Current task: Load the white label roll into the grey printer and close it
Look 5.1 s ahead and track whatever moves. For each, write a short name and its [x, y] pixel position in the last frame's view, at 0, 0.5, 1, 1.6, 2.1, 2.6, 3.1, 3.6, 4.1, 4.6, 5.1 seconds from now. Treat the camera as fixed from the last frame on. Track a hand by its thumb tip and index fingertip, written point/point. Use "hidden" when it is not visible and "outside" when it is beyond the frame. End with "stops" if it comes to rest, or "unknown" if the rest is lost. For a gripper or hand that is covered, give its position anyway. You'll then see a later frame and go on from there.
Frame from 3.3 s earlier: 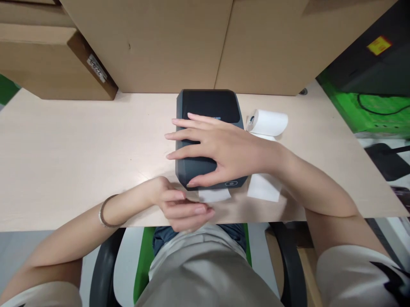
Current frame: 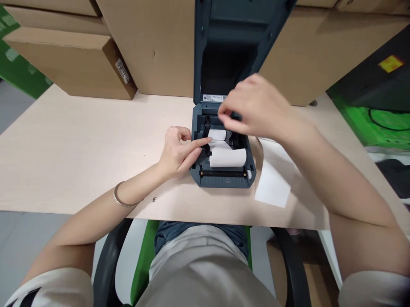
small white label roll: [217, 136] [218, 137] [266, 94] [258, 127] stops
large white label roll: [272, 166] [272, 166] [272, 166] [272, 166] [255, 155] [236, 142] [217, 129] stops
left hand: [195, 149]/[205, 138] [198, 149]/[201, 146] [196, 148]/[199, 147] [200, 148]/[199, 148] [200, 147]/[198, 148] [199, 147]/[198, 148] [199, 146]/[197, 149] [196, 147]/[196, 149] [196, 146]/[198, 148] [198, 146]/[199, 147] [198, 147]/[200, 145]
right hand: [222, 117]/[221, 113] [202, 133]/[205, 123] [265, 107]/[259, 106] [266, 128]/[266, 105] unknown

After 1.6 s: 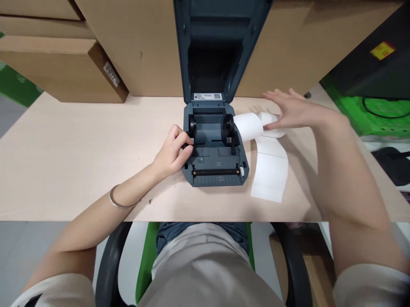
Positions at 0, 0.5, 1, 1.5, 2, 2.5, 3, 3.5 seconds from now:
large white label roll: [272, 125] [253, 126] [231, 128] [208, 130] stops

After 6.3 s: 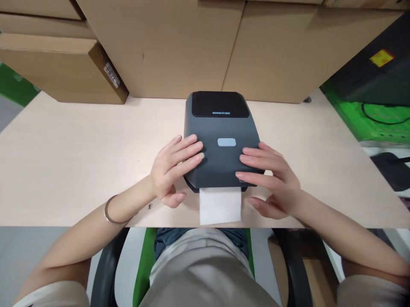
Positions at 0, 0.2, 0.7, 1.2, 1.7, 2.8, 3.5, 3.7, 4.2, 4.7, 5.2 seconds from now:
grey printer's hinged lid: [224, 139] [221, 143] [219, 143] [220, 142] [219, 141] [239, 57] [223, 40] stops
left hand: [180, 200]/[199, 160] [185, 197]/[208, 161] [196, 196]/[212, 174] [198, 194]/[212, 179] [214, 191]/[227, 159] unknown
right hand: [249, 197]/[237, 174] [254, 192]/[236, 163] [258, 196]/[230, 165] [254, 195]/[229, 165] [248, 197]/[230, 157] [251, 216]/[230, 198] [240, 217]/[219, 185] [228, 177]/[219, 163] [230, 95]/[222, 55] [213, 113]/[214, 90] [212, 140]/[209, 117]

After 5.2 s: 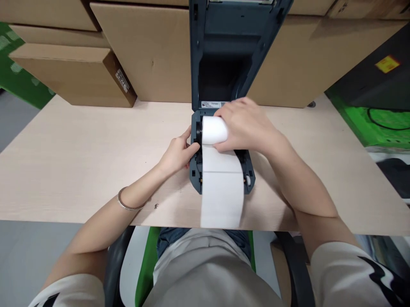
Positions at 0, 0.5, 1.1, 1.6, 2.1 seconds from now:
large white label roll: [217, 130] [286, 102] [271, 119] [270, 136] [270, 136]
right hand: [217, 143]/[215, 121] [280, 115]/[290, 93] [263, 117]/[261, 110] [251, 131]/[244, 127] [240, 138]/[250, 137]

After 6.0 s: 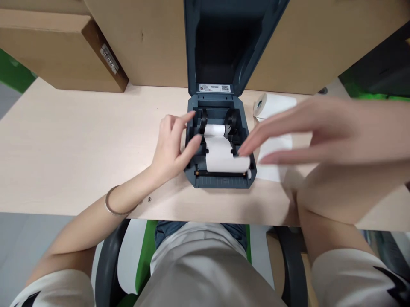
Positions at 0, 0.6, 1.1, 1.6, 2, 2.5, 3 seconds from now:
grey printer's hinged lid: [227, 41] [225, 37] [228, 124] [221, 135] [223, 136] [229, 36] [229, 36]
left hand: [199, 134]/[195, 116] [220, 200]/[221, 205] [217, 207]/[225, 216] [217, 193]/[225, 177] [206, 203]/[228, 174] [213, 186]/[231, 163] [211, 190]/[231, 145]
right hand: [256, 162]/[241, 159] [306, 16]/[249, 23] [254, 49]/[215, 78] [208, 169]/[188, 115] [215, 181]/[191, 103] [247, 168]/[223, 138] [258, 155]/[251, 164]

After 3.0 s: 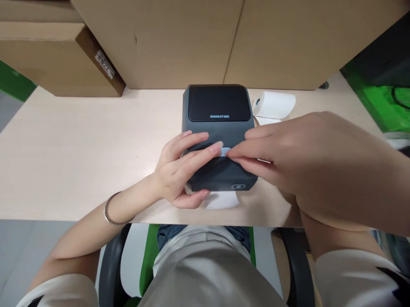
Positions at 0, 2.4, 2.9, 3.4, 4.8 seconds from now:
left hand: [207, 194]/[224, 149] [197, 107]/[189, 64] [198, 122]/[187, 73] [198, 137]/[189, 91] [194, 132]/[190, 94]
right hand: [254, 156]/[248, 166] [237, 191]/[225, 178] unknown

